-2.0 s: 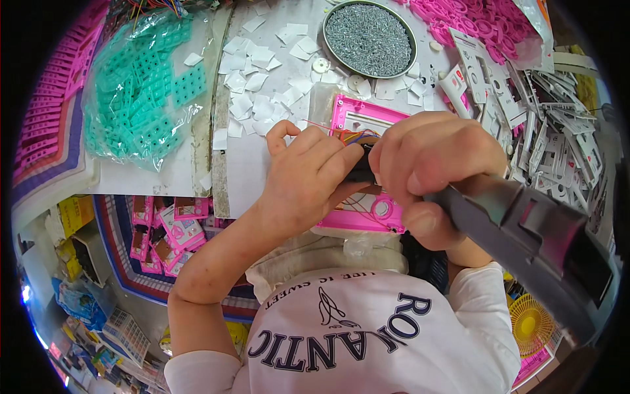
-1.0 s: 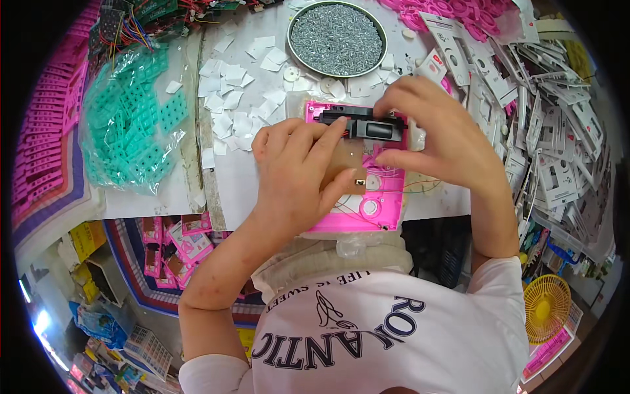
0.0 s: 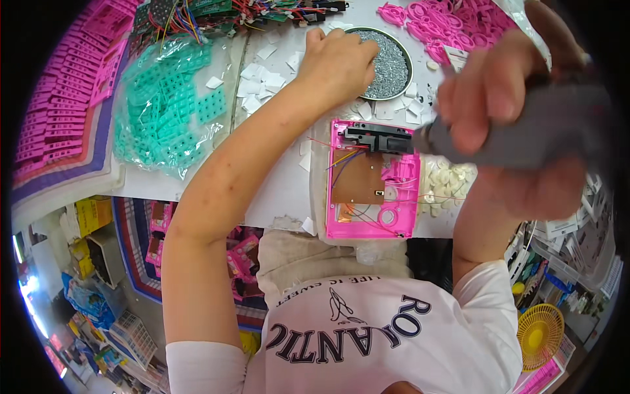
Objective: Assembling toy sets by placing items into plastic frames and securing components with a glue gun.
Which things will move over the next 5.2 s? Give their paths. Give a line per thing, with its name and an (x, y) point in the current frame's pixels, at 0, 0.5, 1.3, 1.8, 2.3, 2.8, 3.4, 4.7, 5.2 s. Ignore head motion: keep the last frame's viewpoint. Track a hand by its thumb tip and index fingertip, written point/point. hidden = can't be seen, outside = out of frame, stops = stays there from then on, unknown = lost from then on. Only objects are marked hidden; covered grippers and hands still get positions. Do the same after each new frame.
grey electric screwdriver: (537, 123) (558, 147) (531, 120) (457, 24) stops
pink toy panel with circuit board: (373, 180) (373, 180) (376, 189) (197, 273) hidden hidden hidden hidden hidden
black plastic module: (379, 139) (379, 139) (398, 142) (181, 242) hidden hidden hidden hidden hidden
small pink round dial: hidden hidden hidden hidden hidden (409, 192) (387, 190) hidden (385, 190)
pink plastic frame with keypad holes: hidden hidden hidden hidden hidden hidden hidden (387, 140) (302, 119)
left hand: (369, 67)/(364, 65) (396, 143)/(395, 138) (389, 157)/(392, 137) (182, 262)/(179, 227) (320, 226)/(329, 200) (405, 201)/(398, 186) (368, 246)/(378, 208) (321, 215)/(300, 171) (265, 166)/(253, 114)
right hand: (554, 144)/outside (555, 138)/(523, 61) (430, 109)/(440, 105) (500, 59)/(497, 49) (482, 49)/(484, 51) (424, 195)/(428, 183) (396, 185)/(399, 177) (425, 192)/(422, 137) (476, 174)/(488, 149)

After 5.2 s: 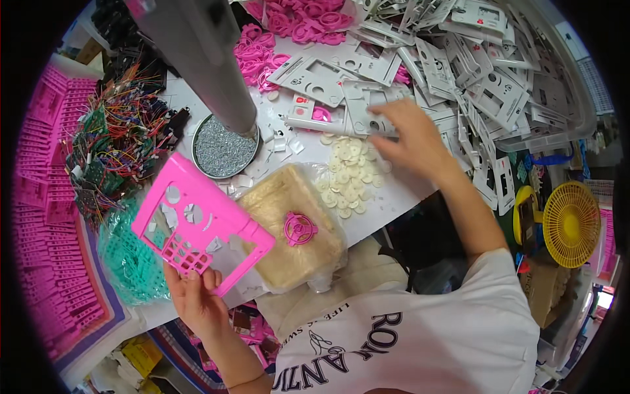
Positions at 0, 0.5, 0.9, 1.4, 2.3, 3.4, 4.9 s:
pink plastic frame with keypad holes: (202, 225) (238, 205) (256, 223) (248, 225) (243, 234) (252, 234) (234, 224)
white printed faceplate: (379, 106) (393, 48) (259, 216) (255, 228) (246, 252) (244, 251) (219, 244)
left hand: (195, 270)/(175, 240) (222, 252)/(198, 220) (249, 251)/(219, 220) (251, 258)/(202, 229) (273, 279)/(204, 253) (270, 275)/(208, 254) (274, 284)/(193, 240)
right hand: (373, 147)/(367, 117) (412, 70)/(408, 54) (276, 176)/(275, 127) (270, 194)/(251, 193) (254, 188)/(233, 220) (240, 208)/(229, 227) (285, 290)/(246, 242)

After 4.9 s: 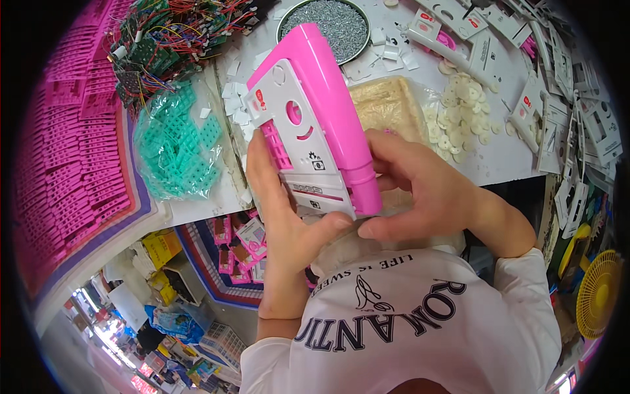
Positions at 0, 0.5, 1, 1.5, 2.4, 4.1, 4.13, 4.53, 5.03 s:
pink plastic frame with keypad holes: (320, 123) (311, 114) (306, 124) (312, 110) (326, 130) (366, 148) stops
white printed faceplate: (297, 143) (285, 144) (285, 154) (302, 129) (323, 146) (355, 109) stops
left hand: (353, 214)/(254, 133) (366, 225)/(242, 133) (358, 237)/(247, 136) (235, 156)/(228, 124) (246, 141)/(266, 132) (344, 210)/(355, 182) (351, 210)/(362, 180) (370, 202)/(374, 172) (395, 190)/(389, 174)
right hand: (364, 227)/(331, 150) (364, 224)/(348, 164) (361, 225)/(350, 178) (384, 205)/(359, 143) (395, 199)/(373, 144) (413, 204)/(397, 165) (413, 204)/(398, 165) (469, 100)/(471, 85) (447, 138)/(442, 126)

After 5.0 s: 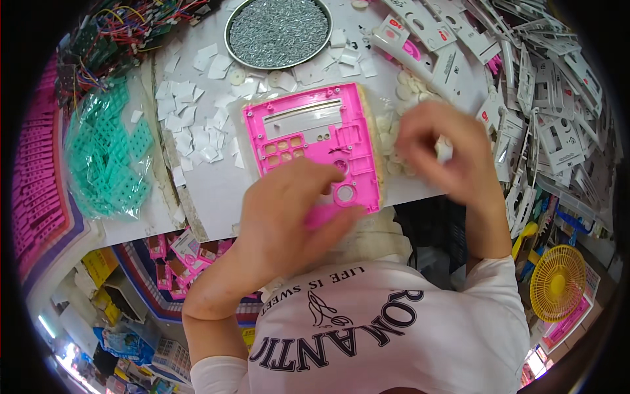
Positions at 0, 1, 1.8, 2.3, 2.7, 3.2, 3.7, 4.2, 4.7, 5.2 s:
grey electric screwdriver: hidden hidden outside (512, 200) (456, 200) (462, 235) (512, 25) outside hidden hidden
teal rubber keypad: hidden hidden hidden hidden hidden hidden hidden hidden (101, 140) (221, 141)
left hand: (347, 208)/(341, 192) (282, 170)/(281, 154) (305, 85)/(301, 80) (339, 183)/(339, 178) (333, 186)/(335, 169) (338, 174)/(336, 161) (120, 144)/(113, 138) (132, 127)/(124, 124) (91, 130)/(95, 134) (220, 207)/(212, 204)
right hand: (404, 152)/(402, 140) (349, 159)/(359, 151) unknown

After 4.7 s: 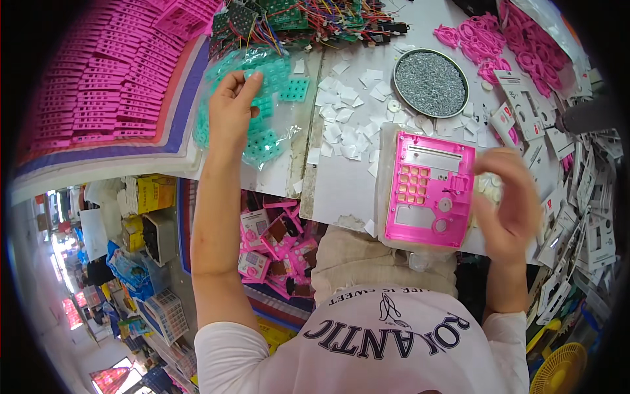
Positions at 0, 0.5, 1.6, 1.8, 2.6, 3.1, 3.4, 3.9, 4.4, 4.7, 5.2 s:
teal rubber keypad: (258, 87) (393, 143) (409, 178) (411, 180) (416, 183) stops
brown circuit board with wires: hidden hidden hidden hidden (251, 19) (271, 50) (295, 53) (286, 31) (339, 106) (375, 137) (332, 146)
left hand: (258, 72)/(257, 78) (360, 189)/(367, 181) (368, 176)/(374, 166) (358, 119)/(360, 108) (253, 21)/(238, 12) (250, 51)/(253, 34) (265, 73)/(274, 42) (261, 39)/(261, 26) (319, 122)/(341, 122) (316, 173)/(263, 106) (320, 149)/(345, 139)
right hand: (490, 199)/(496, 163) (402, 126)/(395, 107) (401, 253)/(407, 188) (401, 254)/(408, 188) (409, 252)/(408, 195) (401, 242)/(394, 211) (402, 244)/(395, 220) (404, 242)/(400, 221) (444, 176)/(445, 153) (410, 138)/(419, 144) (416, 124)/(406, 119)

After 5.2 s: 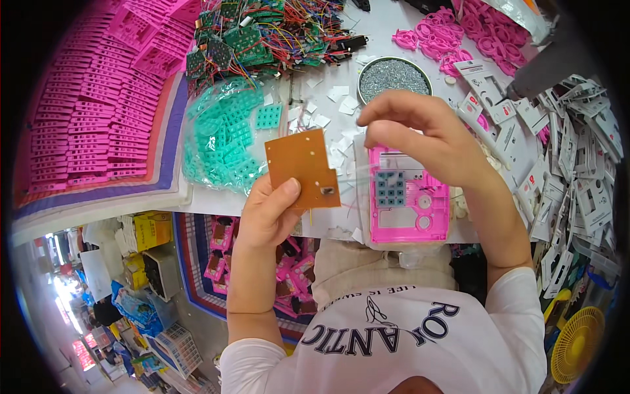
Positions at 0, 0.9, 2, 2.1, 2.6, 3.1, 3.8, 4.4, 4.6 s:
brown circuit board with wires: (302, 169) (296, 182) (283, 194) (281, 194) (394, 258) (390, 237) (400, 187) stops
left hand: (291, 175)/(314, 161) (283, 189)/(294, 172) (252, 199)/(291, 170) (249, 201)/(293, 175) (382, 272)/(386, 259) (381, 247)/(399, 233) (384, 267)/(389, 221) (377, 283)/(392, 233) (371, 269)/(383, 229)
right hand: (371, 136)/(363, 133) (393, 200)/(386, 198) (372, 213)/(348, 186) (380, 219)/(357, 192) (450, 293)/(419, 227) (406, 243)/(379, 209) (398, 181)/(392, 169) (399, 182)/(397, 170) (396, 176)/(392, 162)

